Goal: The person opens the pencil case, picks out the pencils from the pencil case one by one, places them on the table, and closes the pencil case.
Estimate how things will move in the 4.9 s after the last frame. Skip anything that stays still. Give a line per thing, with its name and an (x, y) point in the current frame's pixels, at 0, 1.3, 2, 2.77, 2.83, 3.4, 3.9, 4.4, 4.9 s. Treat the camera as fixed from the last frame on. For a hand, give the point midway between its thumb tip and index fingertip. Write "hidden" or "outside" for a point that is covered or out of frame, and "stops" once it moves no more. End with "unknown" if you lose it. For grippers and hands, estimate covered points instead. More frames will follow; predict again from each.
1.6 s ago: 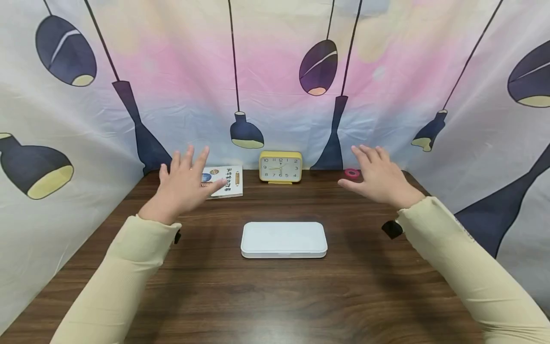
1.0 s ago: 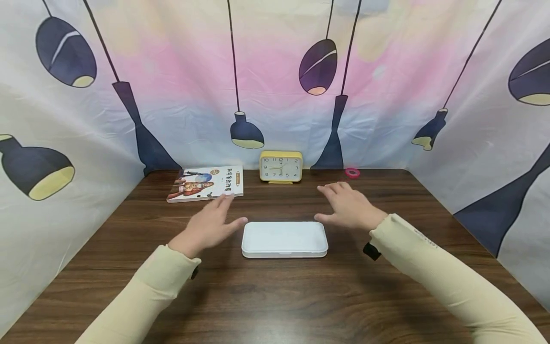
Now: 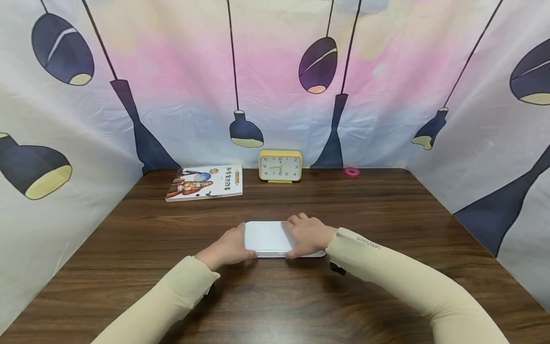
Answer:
white pencil case: (283, 239) (280, 239) (279, 239) (283, 236) (283, 236) (283, 229) (283, 225) stops
left hand: (244, 238) (245, 248) (245, 249) (244, 244) (244, 245) (241, 249) (243, 243) stops
right hand: (277, 238) (272, 239) (273, 240) (284, 222) (284, 219) (279, 204) (279, 195) (287, 190) (296, 197)

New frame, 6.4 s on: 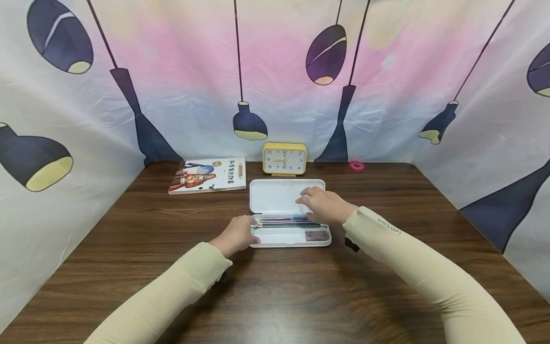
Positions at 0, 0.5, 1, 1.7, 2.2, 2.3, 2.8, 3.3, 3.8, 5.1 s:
dark blue pencil: hidden hidden hidden hidden hidden hidden (286, 221) (289, 212) (300, 210) (336, 202)
right hand: (295, 209) (296, 211) (297, 219) (296, 226) (295, 226) (295, 226) (297, 224) (299, 217) (309, 214) (344, 209)

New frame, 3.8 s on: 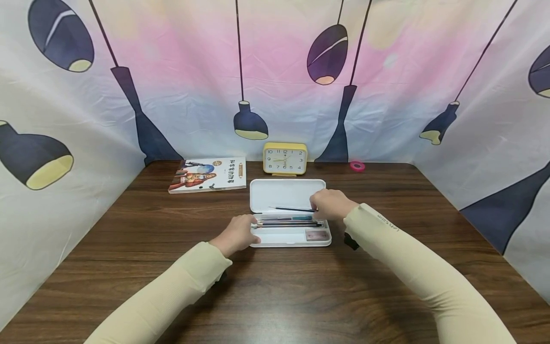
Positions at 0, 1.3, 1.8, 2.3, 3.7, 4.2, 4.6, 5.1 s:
dark blue pencil: (300, 210) (339, 205) (349, 210) (360, 213) (380, 212) (385, 213) stops
right hand: (310, 214) (344, 209) (355, 211) (364, 212) (381, 212) (385, 213) stops

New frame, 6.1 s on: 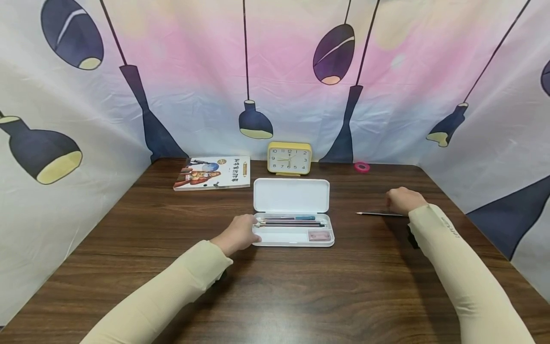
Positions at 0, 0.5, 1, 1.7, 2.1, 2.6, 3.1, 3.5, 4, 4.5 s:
right hand: (384, 208) (371, 206) (358, 203) (345, 205) (335, 208) (327, 211) (316, 217) (310, 221) (302, 223) (298, 225)

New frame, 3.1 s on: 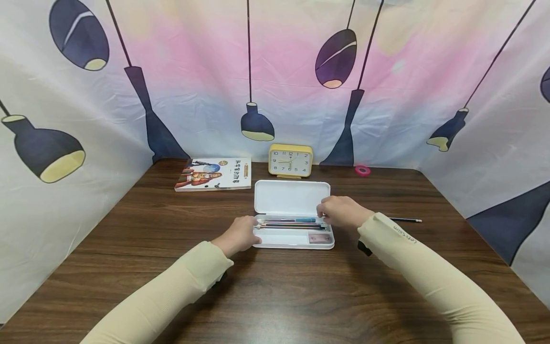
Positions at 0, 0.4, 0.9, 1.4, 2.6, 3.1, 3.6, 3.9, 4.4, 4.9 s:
black pencil: hidden hidden hidden hidden (290, 225) (293, 223) (298, 221) (303, 220) (312, 218) (320, 217)
right hand: (316, 219) (310, 222) (302, 225) (298, 226) (296, 225) (304, 222) (309, 222) (312, 222) (322, 221) (329, 221)

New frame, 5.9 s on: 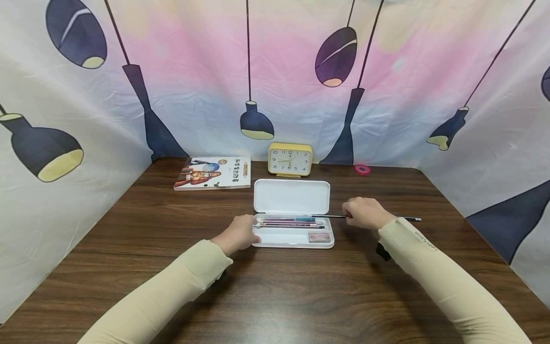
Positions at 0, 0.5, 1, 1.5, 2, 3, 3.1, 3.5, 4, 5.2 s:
black pencil: (333, 216) (340, 217) (347, 216) (362, 215) (371, 215) (383, 218) (384, 218) (388, 219) (389, 220) (383, 219)
right hand: (343, 219) (349, 220) (356, 219) (367, 218) (375, 219) (386, 222) (387, 221) (392, 222) (393, 223) (380, 217)

